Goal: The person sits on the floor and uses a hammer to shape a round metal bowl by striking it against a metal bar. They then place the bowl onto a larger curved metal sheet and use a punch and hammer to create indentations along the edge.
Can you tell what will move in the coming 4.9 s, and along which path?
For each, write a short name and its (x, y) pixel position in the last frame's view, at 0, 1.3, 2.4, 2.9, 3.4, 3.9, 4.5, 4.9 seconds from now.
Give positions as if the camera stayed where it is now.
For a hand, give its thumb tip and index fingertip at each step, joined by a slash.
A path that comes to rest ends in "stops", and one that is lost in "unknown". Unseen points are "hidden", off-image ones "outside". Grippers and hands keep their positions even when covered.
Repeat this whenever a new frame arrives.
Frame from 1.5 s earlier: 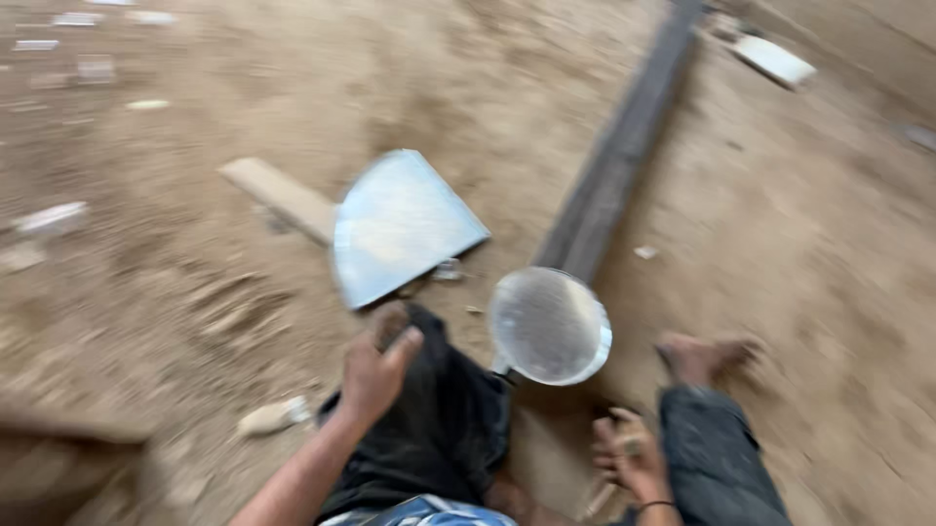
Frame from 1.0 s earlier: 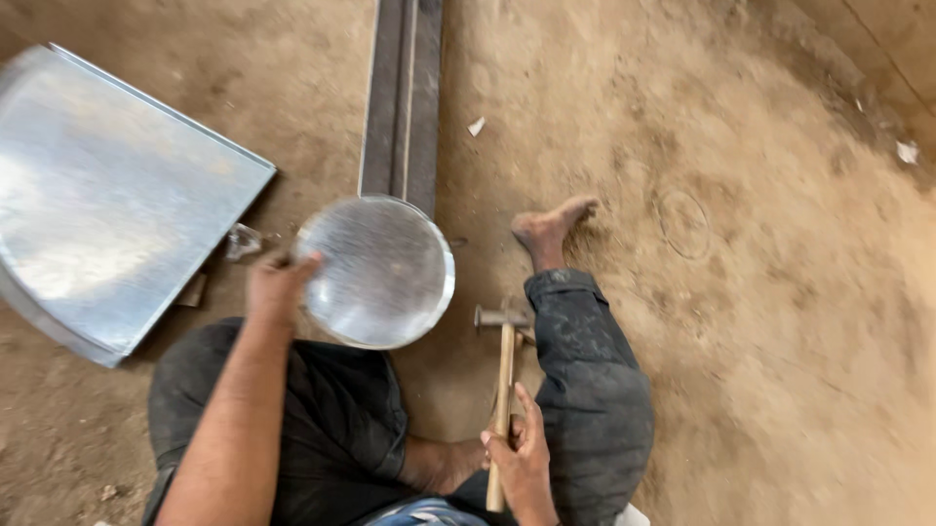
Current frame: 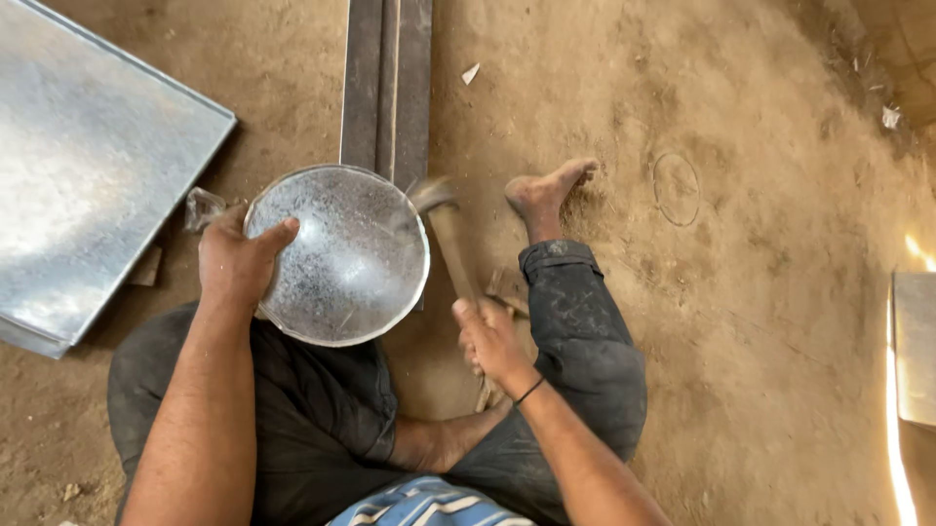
round shallow metal bowl: (336, 256) (309, 243) (318, 237) (298, 245) (302, 246) (298, 247) (305, 246) (306, 246)
steel hammer with wooden handle: (456, 270) (501, 272) (384, 355) (513, 295) (437, 329) (490, 282) (442, 272) (510, 245)
left hand: (293, 225)/(273, 218) (255, 219)/(232, 208) (213, 216)/(195, 215) (264, 240)/(229, 226) (269, 240)/(229, 215) (269, 246)/(225, 214) (289, 226)/(251, 180) (298, 230)/(259, 185)
right hand: (474, 294)/(476, 317) (497, 335)/(482, 371) (407, 397)/(408, 430) (503, 375)/(476, 387) (453, 376)/(445, 403) (485, 344)/(462, 368) (457, 329)/(447, 356) (492, 301)/(474, 321)

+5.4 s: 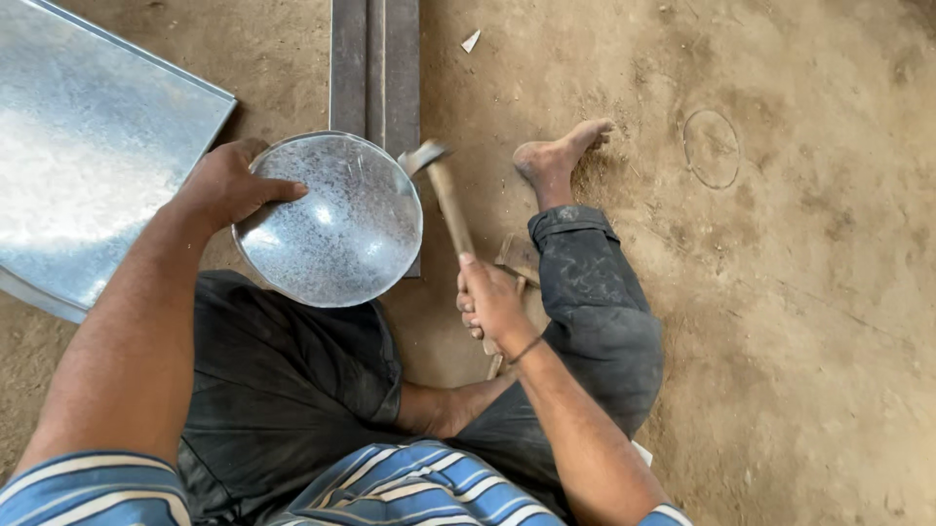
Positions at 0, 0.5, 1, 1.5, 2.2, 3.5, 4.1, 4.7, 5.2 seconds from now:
steel hammer with wooden handle: (456, 231) (491, 241) (484, 274) (468, 305) (467, 211) (463, 274) (516, 268) (523, 226) (443, 245)
left hand: (310, 196)/(269, 147) (300, 206)/(264, 182) (299, 217)/(257, 192) (298, 220)/(258, 187) (297, 217)/(256, 187) (357, 301)/(393, 265) (340, 306)/(373, 266) (323, 302)/(367, 274) (311, 283)/(362, 261)
right hand: (473, 260)/(467, 290) (489, 281)/(480, 310) (486, 316)/(476, 346) (479, 346)/(469, 374) (467, 252)/(461, 285) (477, 327)/(469, 343) (482, 314)/(473, 345) (501, 280)/(480, 302) (469, 276)/(460, 311)

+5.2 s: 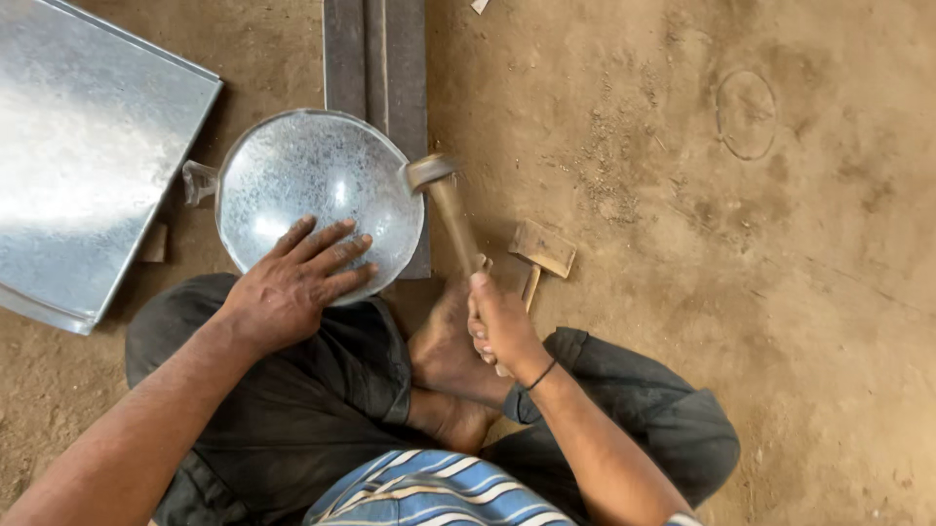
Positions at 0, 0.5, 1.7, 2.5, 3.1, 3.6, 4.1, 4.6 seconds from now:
round shallow metal bowl: (320, 206) (322, 210) (312, 211) (317, 213) (318, 222) (325, 222) stops
steel hammer with wooden handle: (462, 244) (591, 257) (459, 298) (456, 242) (531, 249) (467, 225) (501, 221) (483, 264)
left hand: (322, 286)/(375, 262) (367, 284)/(397, 235) (335, 303)/(384, 257) (361, 288)/(393, 244) (343, 300)/(392, 265) (339, 309)/(392, 277) stops
right hand: (490, 279)/(480, 315) (569, 343)/(533, 355) (481, 339)/(475, 368) (462, 283)/(465, 311) (519, 291)/(502, 313) (482, 278)/(475, 306) (516, 273)/(494, 291) (493, 313)/(489, 344)

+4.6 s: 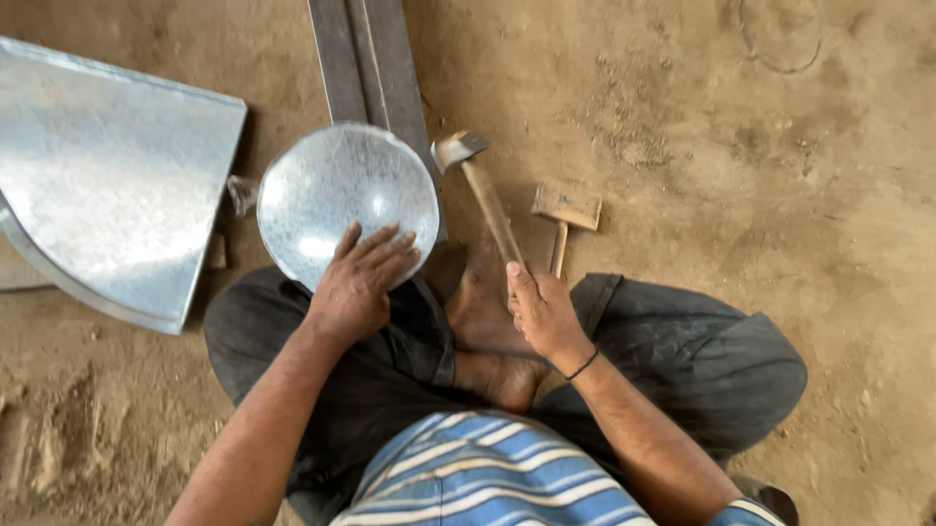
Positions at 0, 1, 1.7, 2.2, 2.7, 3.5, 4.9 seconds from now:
steel hammer with wooden handle: (496, 222) (493, 254) (487, 194) (483, 168) (486, 242) (592, 195) (458, 215)
left hand: (375, 289)/(415, 253) (408, 256)/(407, 197) (388, 283)/(417, 236) (372, 292)/(412, 242) (370, 290)/(410, 244) (387, 277)/(409, 228) (355, 273)/(401, 240)
right hand: (512, 266)/(515, 299) (518, 292)/(516, 321) (508, 237)/(505, 236) (505, 225)/(506, 258) (502, 284)/(505, 313) (561, 277)/(536, 290) (485, 263)/(476, 273)

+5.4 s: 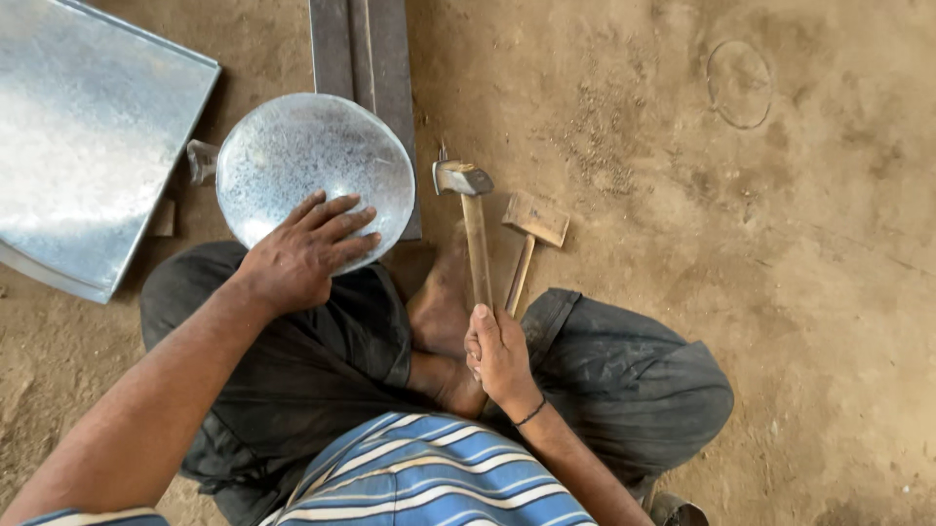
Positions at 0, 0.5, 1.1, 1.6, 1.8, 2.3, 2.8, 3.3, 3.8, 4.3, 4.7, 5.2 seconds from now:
steel hammer with wooden handle: (478, 260) (496, 225) (460, 232) (477, 183) (444, 210) (466, 174) (463, 228) (481, 273) (471, 267) (440, 186) (471, 214) (472, 207)
left hand: (321, 265)/(376, 235) (375, 248)/(390, 195) (347, 263)/(381, 217) (335, 277)/(380, 231) (338, 273)/(380, 229) (336, 275)/(381, 232) (335, 275)/(379, 235) (335, 277)/(382, 237) (337, 276)/(382, 236) (337, 282)/(385, 241) stops
right hand: (482, 306)/(478, 336) (511, 295)/(496, 320) (474, 267)/(474, 294) (486, 246)/(474, 278) (459, 250)/(456, 276) (474, 221)/(470, 258) (475, 266)/(478, 298) (492, 313)/(483, 334) (477, 310)/(469, 338) (454, 229)/(458, 261) (483, 253)/(479, 282) (477, 252)/(475, 283)

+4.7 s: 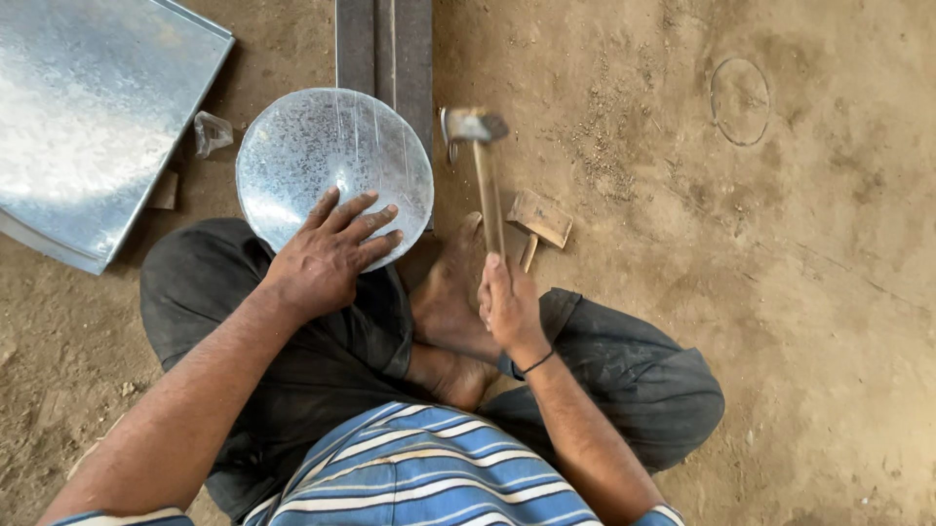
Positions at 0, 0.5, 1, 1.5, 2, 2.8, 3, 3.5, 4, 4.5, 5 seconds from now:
round shallow metal bowl: (335, 181) (335, 180) (337, 182) (343, 184) (344, 183) (363, 160) (384, 163) (368, 162) (370, 138) (358, 166) (335, 149)
steel hammer with wooden handle: (490, 209) (491, 201) (416, 138) (396, 131) (482, 188) (507, 236) (486, 231) (484, 209) (482, 187) stops
left hand: (352, 275)/(403, 231) (350, 270)/(400, 232) (359, 269)/(402, 235) (356, 271)/(403, 238) (354, 269)/(403, 235) (310, 183)/(310, 174) (319, 163)/(318, 169) (444, 226)/(453, 162) (452, 214)/(464, 154) (333, 97)/(259, 33) (325, 25)/(301, 71)
right hand: (498, 249)/(490, 277) (491, 247)/(486, 278) (430, 182)/(433, 218) (419, 177)/(422, 206) (489, 230)/(483, 258) (487, 267)/(490, 284) (484, 250)/(508, 236) (451, 116)/(439, 143) (461, 121)/(442, 145) (425, 88)/(430, 111) (412, 91)/(409, 153)

